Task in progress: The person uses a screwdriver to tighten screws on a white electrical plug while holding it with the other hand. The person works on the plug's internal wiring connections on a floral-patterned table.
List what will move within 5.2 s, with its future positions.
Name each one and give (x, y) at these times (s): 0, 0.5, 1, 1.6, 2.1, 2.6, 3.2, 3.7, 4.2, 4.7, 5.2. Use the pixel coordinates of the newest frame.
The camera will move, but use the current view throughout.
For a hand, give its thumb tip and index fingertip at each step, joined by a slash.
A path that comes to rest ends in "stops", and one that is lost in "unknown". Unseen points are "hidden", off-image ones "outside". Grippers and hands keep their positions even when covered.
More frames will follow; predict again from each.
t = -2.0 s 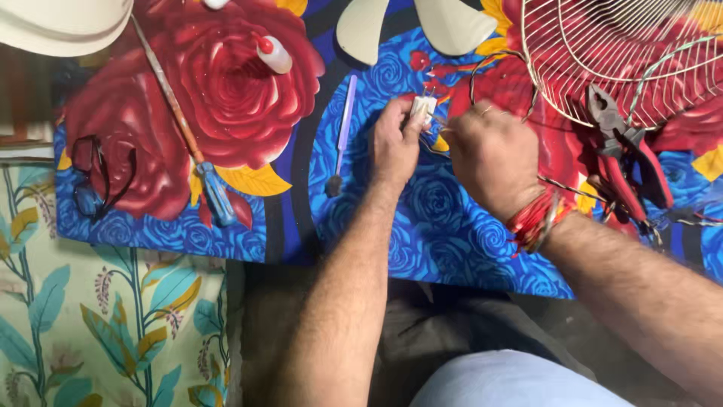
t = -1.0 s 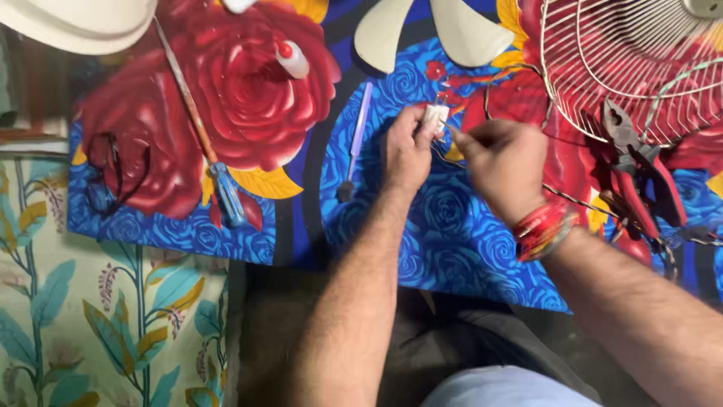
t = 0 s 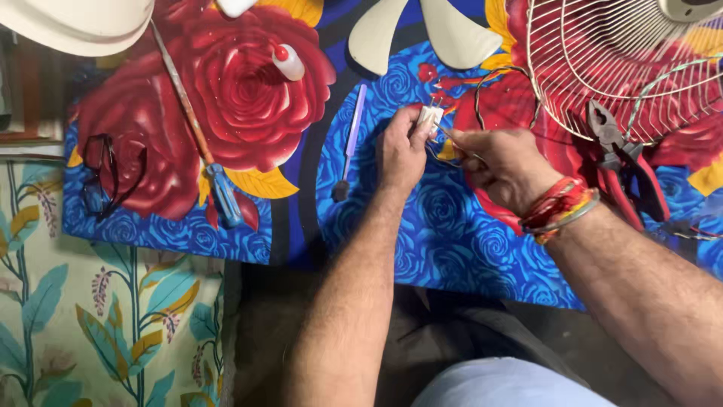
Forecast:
right hand: (455, 135)/(460, 145) (451, 147)/(452, 151) (452, 140)/(471, 123) (458, 123)/(465, 136) (462, 145)/(461, 141) (457, 124)/(460, 128) (448, 133)/(462, 137) (456, 131)/(466, 129) (449, 127)/(460, 139) (461, 140)/(461, 137) (447, 127)/(447, 141)

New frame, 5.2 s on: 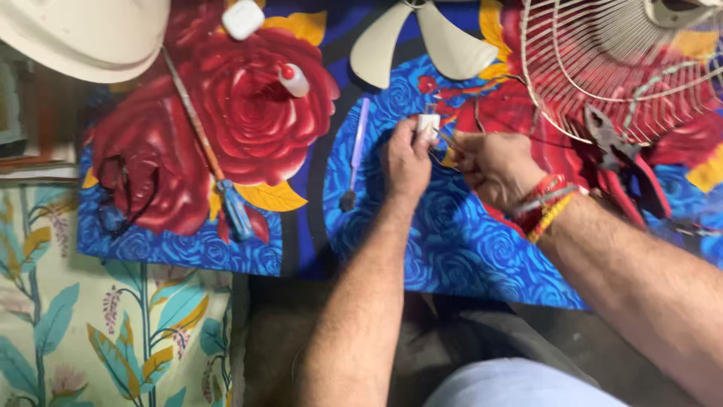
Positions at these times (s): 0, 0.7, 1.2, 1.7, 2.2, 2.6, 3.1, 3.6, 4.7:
white two-pin electrical plug: (428, 127) (426, 131) (427, 128) (428, 144) (428, 145) (430, 144) (431, 134) (427, 131) (418, 137)
small clear tester screwdriver: (450, 139) (481, 119) (460, 120) (463, 152) (468, 146) (457, 145) (467, 131) (466, 127) (457, 139)
left hand: (427, 131)/(425, 123) (419, 132)/(427, 129) (415, 135)/(427, 131) (415, 139)/(422, 119) (414, 136)/(423, 120) (415, 136)/(422, 121) (426, 143)/(427, 125) (417, 134)/(425, 133) (410, 131)/(417, 130)
right hand: (452, 137)/(453, 150) (456, 129)/(450, 125) (430, 136)/(436, 116) (432, 158)/(444, 138) (435, 157)/(446, 134) (429, 163)/(438, 130) (448, 133)/(445, 132) (451, 145)/(444, 130) (443, 157)/(445, 142)

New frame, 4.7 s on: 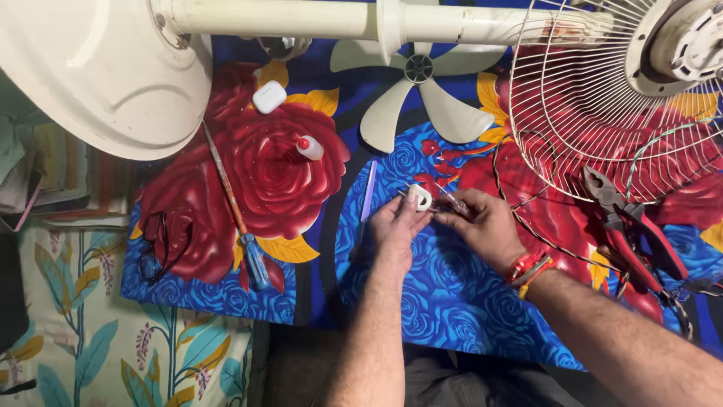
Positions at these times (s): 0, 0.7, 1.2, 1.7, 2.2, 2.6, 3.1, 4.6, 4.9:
white two-pin electrical plug: (420, 199) (414, 202) (411, 198) (418, 194) (427, 196) (427, 198) (429, 199) (443, 199) (442, 198)
left hand: (412, 194)/(420, 192) (406, 199)/(412, 198) (404, 194)/(409, 189) (413, 193)/(407, 188) (417, 196)/(414, 187) (419, 197)/(416, 188) (422, 199)/(419, 190) (441, 192)/(432, 190) (438, 191)/(430, 188)
right hand: (441, 218)/(444, 205) (432, 218)/(431, 213) (434, 216)/(437, 209) (460, 229)/(457, 209) (456, 226)/(454, 213) (466, 225)/(452, 213) (470, 226)/(445, 211) (471, 218)/(468, 203) (459, 194)/(478, 196)

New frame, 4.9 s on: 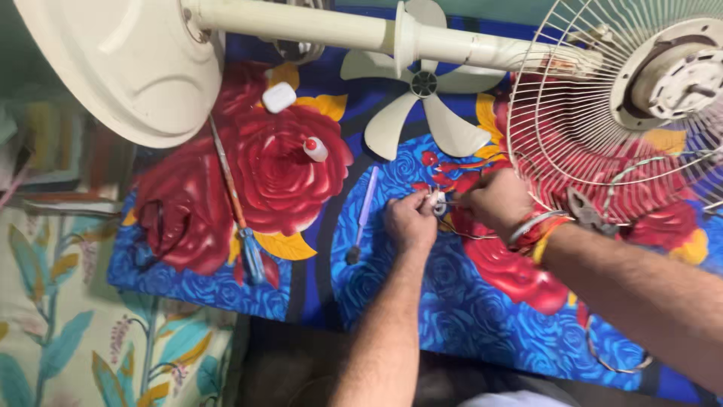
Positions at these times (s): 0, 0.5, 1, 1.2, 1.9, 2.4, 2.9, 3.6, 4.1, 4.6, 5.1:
white two-pin electrical plug: (437, 202) (437, 203) (424, 204) (423, 203) (437, 206) (435, 201) (440, 204) (438, 204) (441, 205) (435, 202) (443, 198)
small clear tester screwdriver: (453, 202) (446, 195) (441, 195) (439, 195) (432, 194) (428, 192) (438, 198) (436, 208) (436, 209) (445, 197) (476, 214)
left hand: (435, 196)/(427, 192) (432, 195)/(428, 195) (436, 215)/(417, 197) (434, 204)/(428, 201) (437, 202)/(432, 205) (437, 198)/(434, 201) (441, 199)/(432, 202) (437, 198)/(433, 203) (441, 199)/(435, 204) (439, 200)/(427, 193) (446, 202)/(437, 194)
right hand: (456, 199)/(472, 202) (459, 211)/(453, 207) (444, 198)/(442, 194) (441, 196)/(441, 192) (443, 195)/(432, 184) (435, 195)/(430, 181) (455, 193)/(436, 183) (447, 201)/(436, 188) (439, 210)/(443, 181) (444, 200)/(462, 188) (475, 222)/(489, 220)

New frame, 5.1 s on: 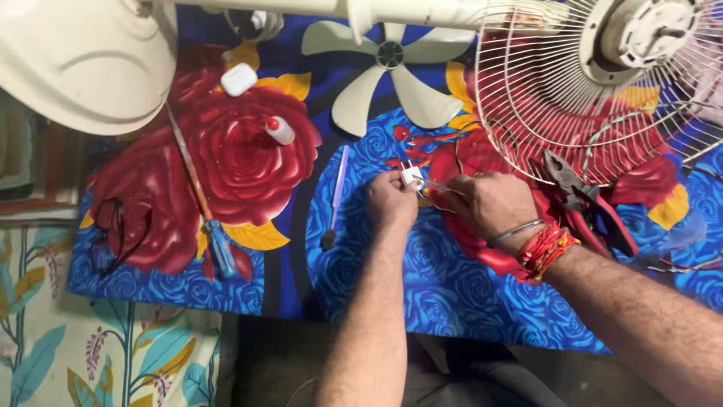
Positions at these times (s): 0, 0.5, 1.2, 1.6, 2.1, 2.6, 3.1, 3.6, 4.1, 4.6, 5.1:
white two-pin electrical plug: (412, 179) (416, 174) (413, 188) (414, 188) (417, 190) (417, 189) (417, 187) (417, 189) stops
small clear tester screwdriver: (442, 189) (455, 196) (445, 202) (444, 199) (437, 201) (447, 199) (440, 202) (442, 205) stops
right hand: (441, 197)/(456, 194) (459, 203)/(471, 198) (452, 223)/(449, 201) (458, 217)/(443, 196) (454, 225)/(440, 206) (439, 201)/(445, 201) (450, 220)/(447, 206) (440, 209)/(452, 201) (440, 199)/(446, 206) (455, 225)/(453, 212) (438, 210)/(453, 202)

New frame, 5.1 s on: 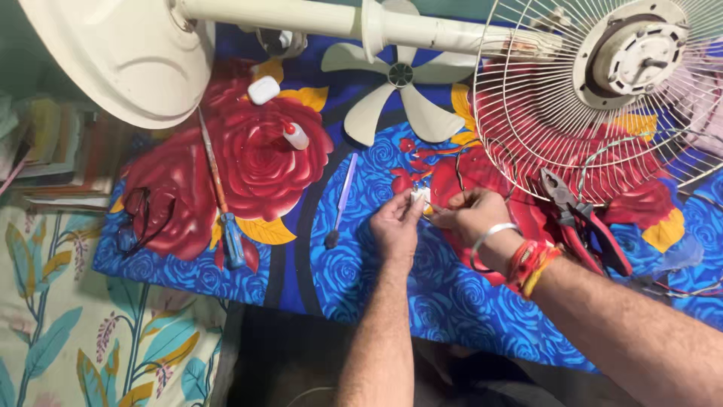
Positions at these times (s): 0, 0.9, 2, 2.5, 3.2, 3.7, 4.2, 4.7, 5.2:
white two-pin electrical plug: (421, 198) (419, 197) (434, 206) (427, 200) (428, 190) (423, 199) (425, 200) (419, 196) (417, 197)
small clear tester screwdriver: (441, 209) (442, 211) (474, 181) (449, 187) (454, 180) (450, 182) (455, 186) (447, 212) (443, 207)
left hand: (420, 200)/(413, 189) (418, 199)/(411, 188) (417, 210)/(405, 197) (415, 190)/(413, 185) (409, 174)/(414, 182) (415, 197)/(416, 191) (422, 198)/(420, 190) (415, 193)/(413, 185) (413, 195)/(408, 190)
right hand: (435, 212)/(449, 206) (443, 217)/(452, 208) (468, 189)/(484, 179) (424, 205)/(435, 192) (427, 195)/(429, 186) (434, 193)/(432, 197) (435, 192)/(437, 194) (451, 227)/(453, 213) (450, 226)/(444, 211)

